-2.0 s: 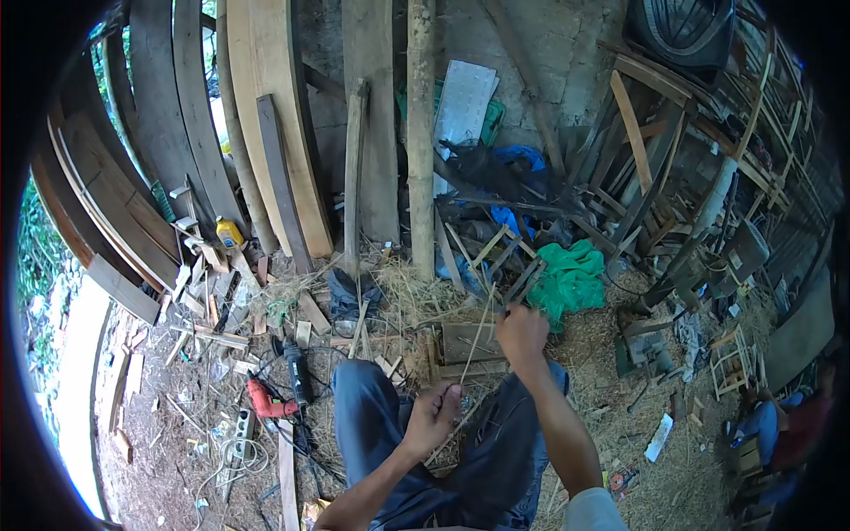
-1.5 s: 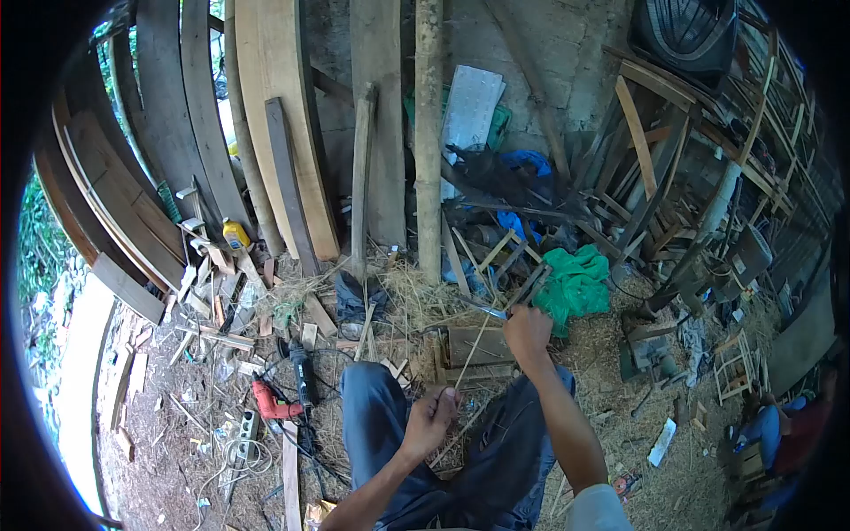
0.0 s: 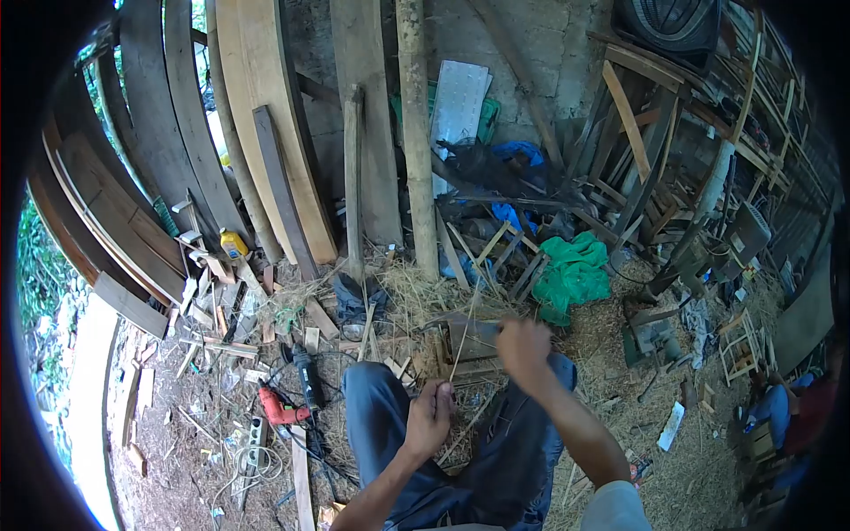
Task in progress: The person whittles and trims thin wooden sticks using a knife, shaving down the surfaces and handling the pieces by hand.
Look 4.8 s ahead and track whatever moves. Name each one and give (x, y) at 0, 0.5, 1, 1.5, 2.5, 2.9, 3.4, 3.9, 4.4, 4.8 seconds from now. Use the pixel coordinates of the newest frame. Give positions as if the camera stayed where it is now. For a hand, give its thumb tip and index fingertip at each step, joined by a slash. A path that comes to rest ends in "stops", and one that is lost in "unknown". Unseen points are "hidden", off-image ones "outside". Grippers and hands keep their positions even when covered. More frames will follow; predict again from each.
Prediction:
knife with black handle: (485, 328) (514, 293) (453, 369) (499, 307) (486, 326) (502, 305) (502, 297) (548, 260) (528, 261) (524, 264)
thin wooden stick: (464, 337) (479, 343) (467, 327) (475, 337) (471, 329) (475, 335) (469, 326) (475, 332) (456, 315) (462, 310)
left hand: (447, 387)/(449, 387) (453, 392)/(455, 399) (448, 370)/(457, 381) (460, 383)/(464, 393) (452, 375)/(459, 386) (453, 377)/(458, 390) (450, 362)/(455, 375) (436, 375)/(440, 390) (432, 332)/(431, 326) (432, 331)/(444, 312)
right hand: (504, 332)/(506, 334) (531, 302)/(534, 305) (476, 359)/(481, 361) (519, 319)/(520, 322) (505, 329)/(507, 329) (524, 311)/(524, 313) (520, 302)/(523, 306) (521, 278)/(511, 290) (488, 295)/(486, 297) (488, 299)/(485, 303)

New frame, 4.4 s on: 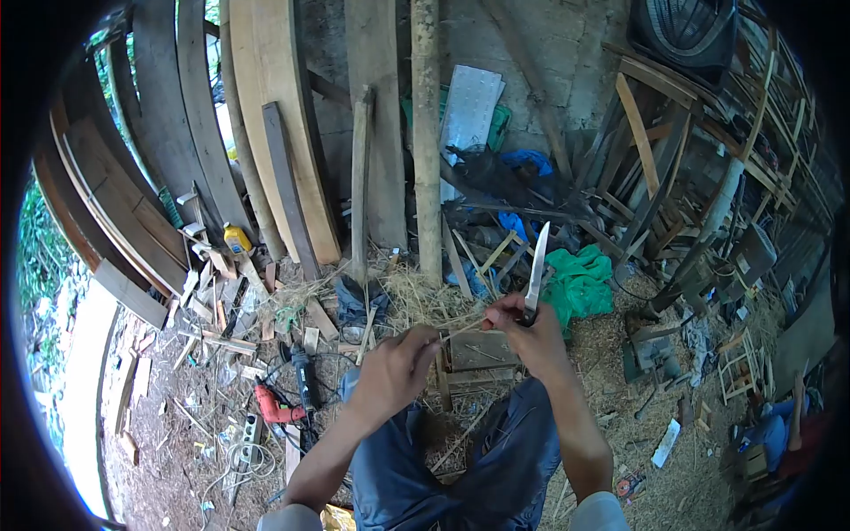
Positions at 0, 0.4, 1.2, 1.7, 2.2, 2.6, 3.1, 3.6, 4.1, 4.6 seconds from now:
knife with black handle: (535, 279) (532, 283) (542, 267) (524, 278) (490, 320) (465, 341) (469, 354) (465, 342) (465, 348) (458, 358)
thin wooden stick: (460, 331) (466, 327) (465, 321) (471, 294) (457, 315) (478, 335) stops
left hand: (434, 347)/(434, 340) (435, 347)/(448, 329) (443, 335)/(447, 326) (461, 319)/(457, 308) (448, 302)/(440, 299) (456, 321)/(452, 318) (459, 326)/(457, 322) stops
right hand: (493, 312)/(491, 313) (493, 318)/(489, 321) (495, 307)/(486, 309) (490, 314)/(484, 311) (482, 330)/(487, 339) (464, 356)/(469, 362) (469, 366)/(475, 367) (468, 354)/(472, 355) (467, 361)/(471, 364) (467, 366)/(471, 367)

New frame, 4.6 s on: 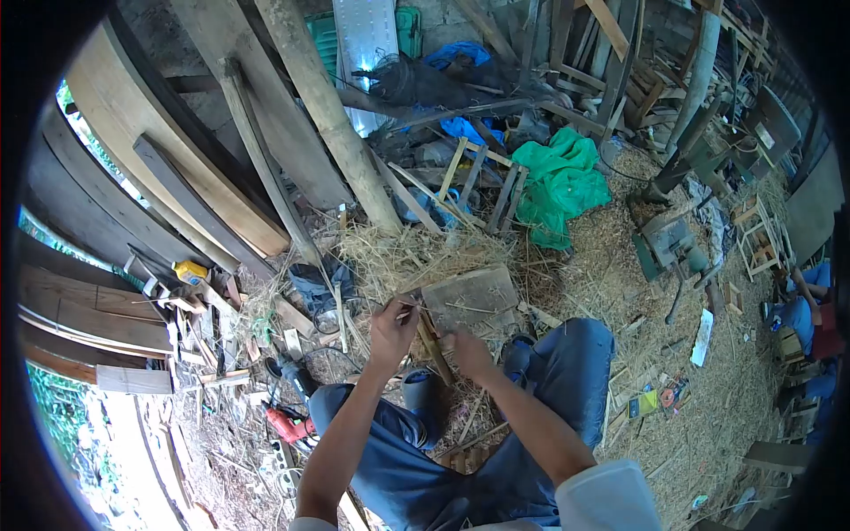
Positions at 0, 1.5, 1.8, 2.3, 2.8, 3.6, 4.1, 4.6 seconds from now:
knife with black handle: (438, 328) (450, 323) (451, 324) (428, 310) (451, 329) (446, 320) (458, 301) (427, 260)
thin wooden stick: (454, 307) (457, 312) (459, 314) (456, 312) (457, 314) (458, 314) (446, 315) (397, 402)
left hand: (417, 309)/(414, 306) (418, 315)/(412, 313) (421, 319)/(415, 316) (420, 313)/(414, 312) (422, 316)/(420, 310) (420, 318)/(417, 313) (422, 326)/(419, 321) (369, 433)/(379, 386)
right hand: (451, 334)/(458, 333) (452, 338)/(458, 325) (458, 347)/(462, 342) (437, 333)/(444, 331) (456, 336)/(461, 335) (450, 338)/(455, 333) (447, 317)/(448, 323) (414, 315)/(424, 328)

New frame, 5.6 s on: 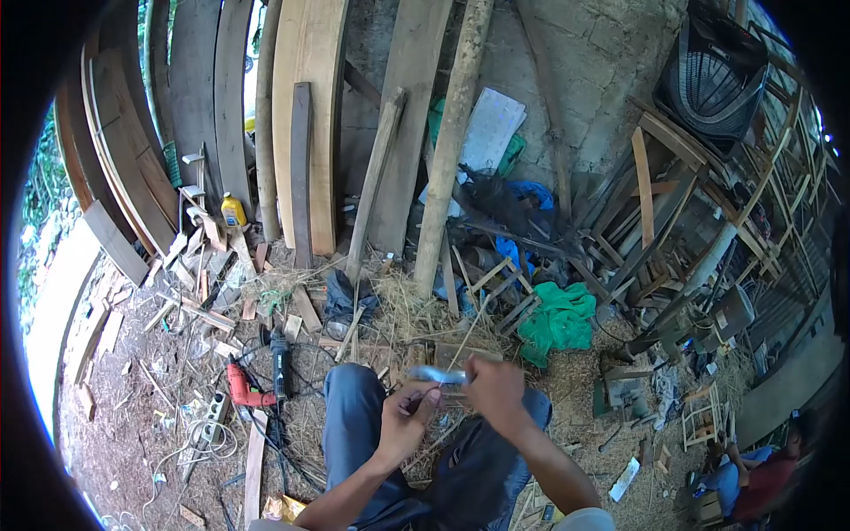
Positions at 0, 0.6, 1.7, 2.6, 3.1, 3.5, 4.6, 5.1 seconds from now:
knife with black handle: (449, 377) (471, 362) (483, 343) (464, 365) (515, 339) (505, 321) (487, 335) (444, 363)
thin wooden stick: (462, 345) (469, 354) (465, 362) (465, 359) (462, 358) (467, 362) (466, 371) (464, 353)
right hand: (467, 369)/(471, 370) (492, 355)/(495, 358) (494, 352)/(498, 355) (482, 364)/(487, 364) (498, 350)/(500, 363) (507, 347)/(496, 357) (484, 369)/(481, 375) (466, 382)/(467, 388)

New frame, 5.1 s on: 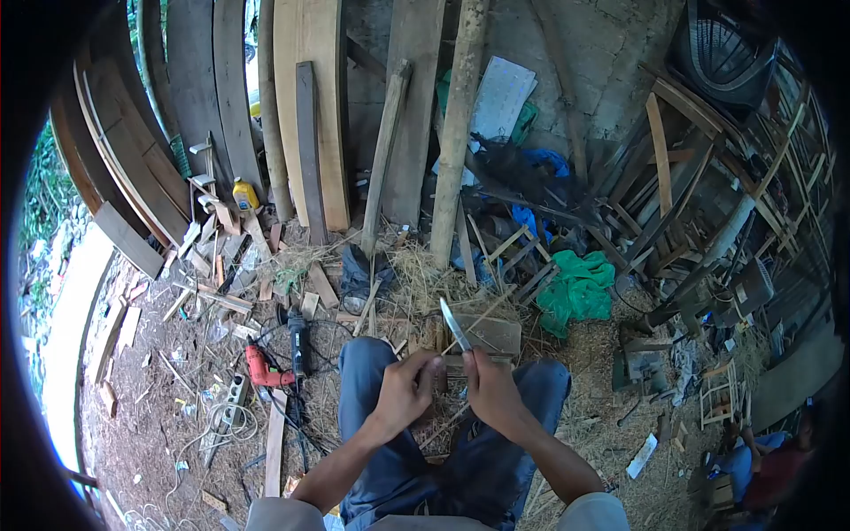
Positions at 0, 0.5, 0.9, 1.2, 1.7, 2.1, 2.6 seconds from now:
knife with black handle: (458, 332) (487, 311) (469, 324) (504, 300) (483, 306) (478, 311) (462, 320)
right hand: (480, 351)/(483, 358) (491, 341)/(490, 343) (485, 342)/(485, 349) (481, 348)/(481, 350) (492, 335)/(491, 343) (482, 344)/(483, 345) (482, 345)/(481, 347)

